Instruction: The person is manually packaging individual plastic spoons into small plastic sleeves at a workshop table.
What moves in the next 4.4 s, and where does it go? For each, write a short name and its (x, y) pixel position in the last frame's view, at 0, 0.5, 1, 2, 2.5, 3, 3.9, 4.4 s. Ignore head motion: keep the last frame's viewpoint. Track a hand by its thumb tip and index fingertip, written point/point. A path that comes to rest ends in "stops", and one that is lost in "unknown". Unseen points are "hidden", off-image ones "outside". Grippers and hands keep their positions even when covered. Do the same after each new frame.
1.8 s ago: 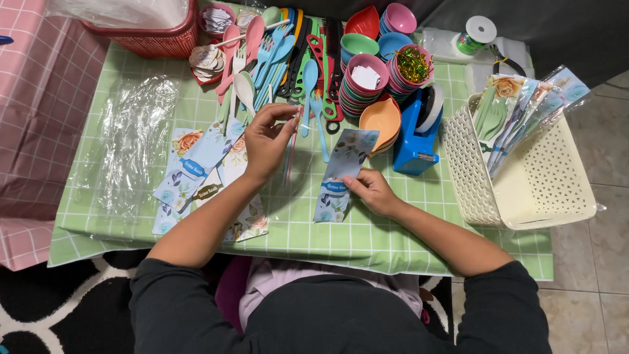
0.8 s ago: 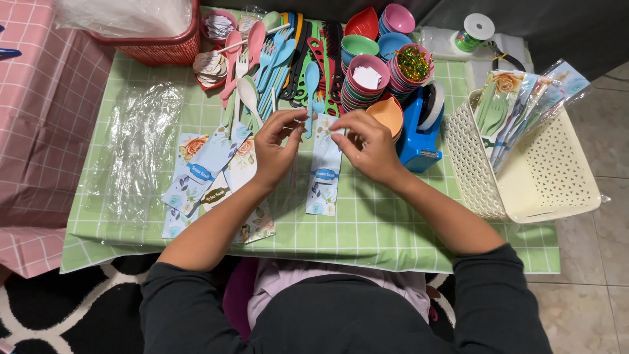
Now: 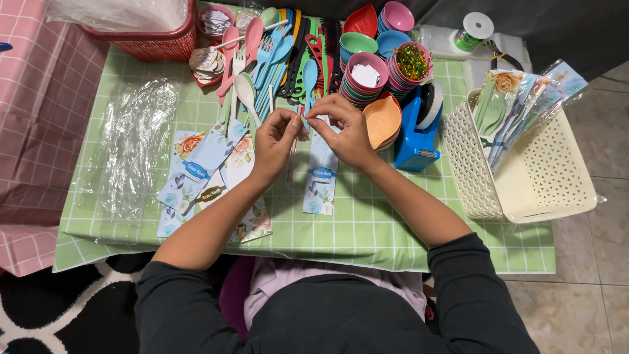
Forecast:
left hand: (297, 118)/(301, 122) (297, 120)/(301, 128) (299, 121)/(301, 124) (286, 112)/(287, 119) stops
right hand: (306, 119)/(305, 116) (306, 123)/(305, 125) (304, 124)/(304, 121) (317, 123)/(315, 110) (345, 109)/(346, 104) (482, 118)/(483, 120) (480, 138)/(479, 141) (522, 127)/(522, 116)

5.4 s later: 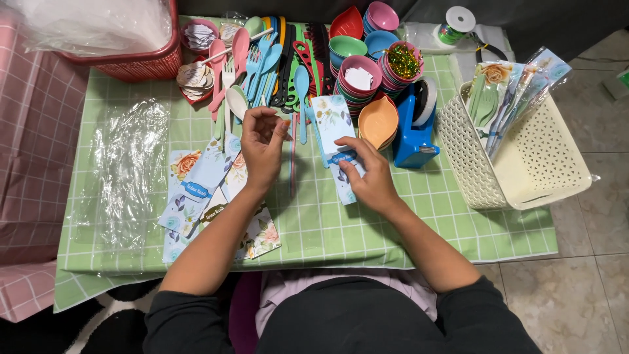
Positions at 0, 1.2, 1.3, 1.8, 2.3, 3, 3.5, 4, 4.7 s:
blue floral card: (338, 146) (327, 61) (322, 65) (326, 62) (320, 69) (311, 76) (294, 91) (300, 84) (305, 106)
left hand: (286, 118)/(274, 113) (280, 119)/(279, 121) (281, 119)/(280, 123) (283, 119)/(283, 123) (281, 118)/(277, 120) (282, 118)/(277, 122) (277, 117)/(273, 119) (291, 126)/(280, 107) (301, 130)/(281, 100)
right hand: (342, 162)/(336, 143) (322, 69)/(330, 57) (322, 69)/(325, 63) (325, 72)/(329, 62) (322, 80)/(329, 69) (311, 87)/(314, 76) (299, 104)/(300, 107) (305, 105)/(310, 100) (320, 76)/(334, 40)

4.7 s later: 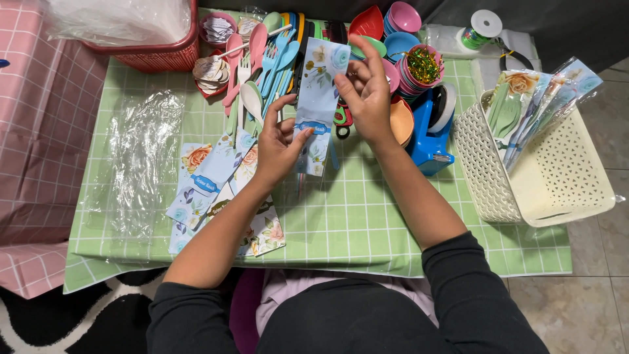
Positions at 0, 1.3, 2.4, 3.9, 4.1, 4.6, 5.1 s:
blue floral card: (318, 106) (310, 139) (234, 110) (220, 110) (227, 116) (246, 128) (260, 137)
clear plastic sleeve: (311, 157) (309, 146) (238, 119) (223, 116) (228, 121) (245, 132) (259, 140)
white plastic spoon: (255, 109) (255, 109) (255, 109) (255, 109) (255, 101) outside (292, 15)
left hand: (313, 130)/(295, 98) (306, 127)/(289, 93) (212, 90)/(178, 71) (198, 87)/(173, 69) (213, 91)/(184, 63) (239, 105)/(215, 74) (253, 116)/(244, 88)
right hand: (336, 76)/(353, 40) (323, 98)/(318, 81) (310, 125)/(312, 113) (249, 91)/(252, 81) (257, 70)/(261, 66) outside outside

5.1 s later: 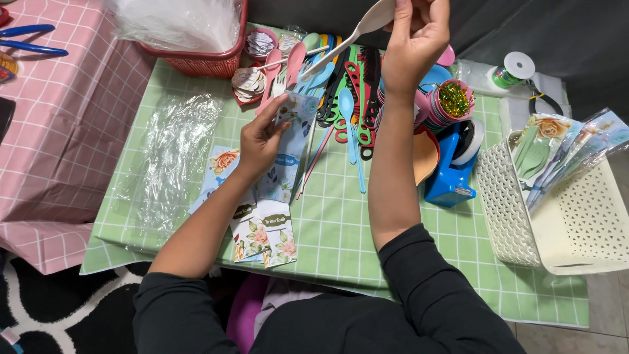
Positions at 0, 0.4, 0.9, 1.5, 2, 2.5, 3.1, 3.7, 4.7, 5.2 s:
blue floral card: (290, 146) (292, 145) (288, 147) (286, 142) (294, 157) (276, 151) (298, 108) (299, 103) (293, 98) (229, 69)
clear plastic sleeve: (289, 148) (291, 149) (287, 151) (286, 146) (294, 159) (276, 152) (301, 104) (303, 101) (297, 94) (230, 69)
white plastic spoon: (351, 39) (326, 53) (330, 48) (311, 59) (314, 75) (292, 110) (325, 71) (320, 83) (303, 98) (240, 72)
left hand: (286, 125)/(283, 98) (289, 125)/(279, 97) (283, 120)/(278, 105) (282, 119)/(283, 118) (287, 121)/(291, 118) (268, 109)/(269, 106) (294, 138)/(287, 88) (294, 134)/(286, 88) (288, 128)/(282, 97) (245, 101)/(219, 76)
right hand: outside (357, 6)/outside (379, 6)/outside (348, 16)/(353, 8) (329, 23)/(326, 20) (300, 62)/(300, 64) (352, 19)/(350, 23) (338, 33)/(340, 38) (310, 52)/(314, 55) (301, 60)/(301, 63)

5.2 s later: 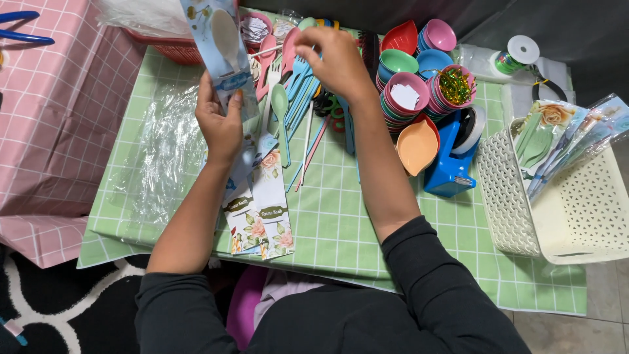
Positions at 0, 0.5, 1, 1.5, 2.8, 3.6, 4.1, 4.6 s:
blue floral card: (222, 57) (230, 63) (266, 75) (300, 91) (303, 94) (293, 91) (246, 68) (238, 64)
clear plastic sleeve: (223, 57) (231, 63) (268, 71) (304, 86) (306, 89) (294, 85) (247, 68) (239, 64)
white plastic spoon: (233, 61) (238, 63) (272, 80) (304, 99) (307, 98) (299, 94) (254, 72) (248, 68)
white plastic fork: (269, 94) (264, 96) (349, 6) (380, 2) (315, 64) (292, 86) (241, 74) (234, 72)
left hand: (239, 92)/(212, 65) (242, 92)/(222, 65) (270, 108)/(253, 77) (288, 127)/(289, 98) (289, 127)/(289, 97) (288, 122)/(281, 88) (255, 100)/(241, 74) (249, 99)/(235, 72)
right hand: (297, 47)/(297, 50) (262, 81)/(266, 56) outside outside (328, 25)/(326, 24) (296, 54)/(290, 41) (329, 9)/(331, 1) (309, 116)/(320, 118)

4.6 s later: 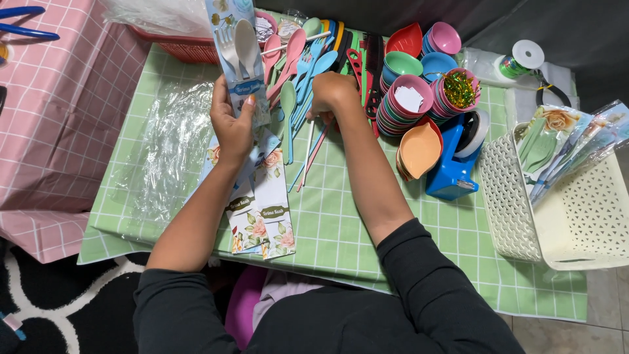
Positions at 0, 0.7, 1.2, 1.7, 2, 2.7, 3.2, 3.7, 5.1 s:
blue floral card: (241, 63) (267, 71) (309, 89) (313, 91) (313, 93) (312, 91) (307, 88) (304, 88) (234, 57)
clear plastic sleeve: (242, 63) (268, 69) (314, 82) (318, 84) (317, 87) (316, 86) (312, 84) (308, 84) (234, 55)
white plastic spoon: (251, 67) (274, 76) (311, 97) (315, 100) (315, 103) (317, 103) (313, 103) (310, 101) (246, 62)
white plastic fork: (237, 71) (263, 76) (297, 95) (303, 97) (303, 99) (303, 99) (299, 99) (296, 98) (229, 66)
white chopstick: (309, 146) (342, 74) (439, 4) (352, 35) (331, 47) (331, 46) (323, 59) (306, 76) (220, 30)
left hand: (251, 98)/(238, 71) (272, 105)/(260, 77) (289, 122)/(292, 99) (290, 129)/(295, 103) (292, 129)/(296, 103) (293, 130)/(297, 103) (293, 128)/(296, 101) (293, 126)/(293, 98) (247, 92)/(231, 68)
right hand: (311, 116)/(322, 119) (334, 41)/(339, 61) (508, 8)/outside outside (352, 5)/outside (333, 19)/(344, 6) (340, 12)/(344, 4) (324, 29)/(312, 34) (288, 66)/(272, 64)

